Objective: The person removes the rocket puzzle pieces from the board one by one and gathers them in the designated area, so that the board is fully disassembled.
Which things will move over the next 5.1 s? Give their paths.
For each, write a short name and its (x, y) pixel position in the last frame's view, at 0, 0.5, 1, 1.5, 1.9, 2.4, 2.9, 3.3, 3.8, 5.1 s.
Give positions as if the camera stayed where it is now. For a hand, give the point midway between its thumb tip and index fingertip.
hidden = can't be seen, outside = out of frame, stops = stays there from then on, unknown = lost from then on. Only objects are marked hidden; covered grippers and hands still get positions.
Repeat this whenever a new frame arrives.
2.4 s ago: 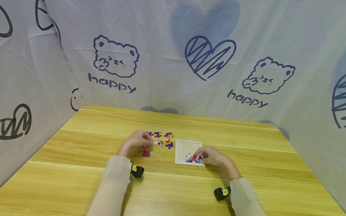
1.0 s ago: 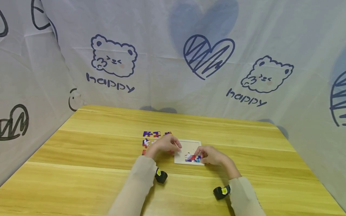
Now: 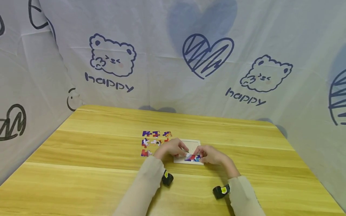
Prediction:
white and purple puzzle piece: (188, 157) (188, 157) (188, 157) (188, 156) (188, 156) (186, 154) (176, 152) (168, 150) (160, 152) (159, 153)
left hand: (185, 151) (186, 150) (186, 150) (186, 149) (186, 149) (183, 147) (174, 145) (166, 144) (159, 145) (159, 144)

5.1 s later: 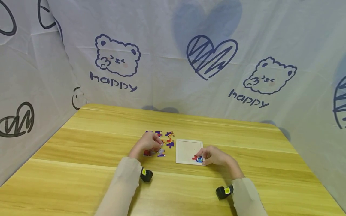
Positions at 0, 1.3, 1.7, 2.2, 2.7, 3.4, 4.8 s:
left hand: (161, 144) (184, 147) (191, 150) (194, 152) (193, 155) (194, 154) (190, 150)

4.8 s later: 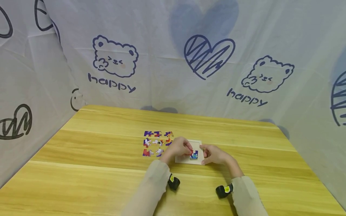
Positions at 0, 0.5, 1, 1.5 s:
blue and red puzzle piece: (194, 155) (186, 151) (178, 149) (171, 150)
left hand: (189, 150) (182, 146) (175, 145) (169, 145)

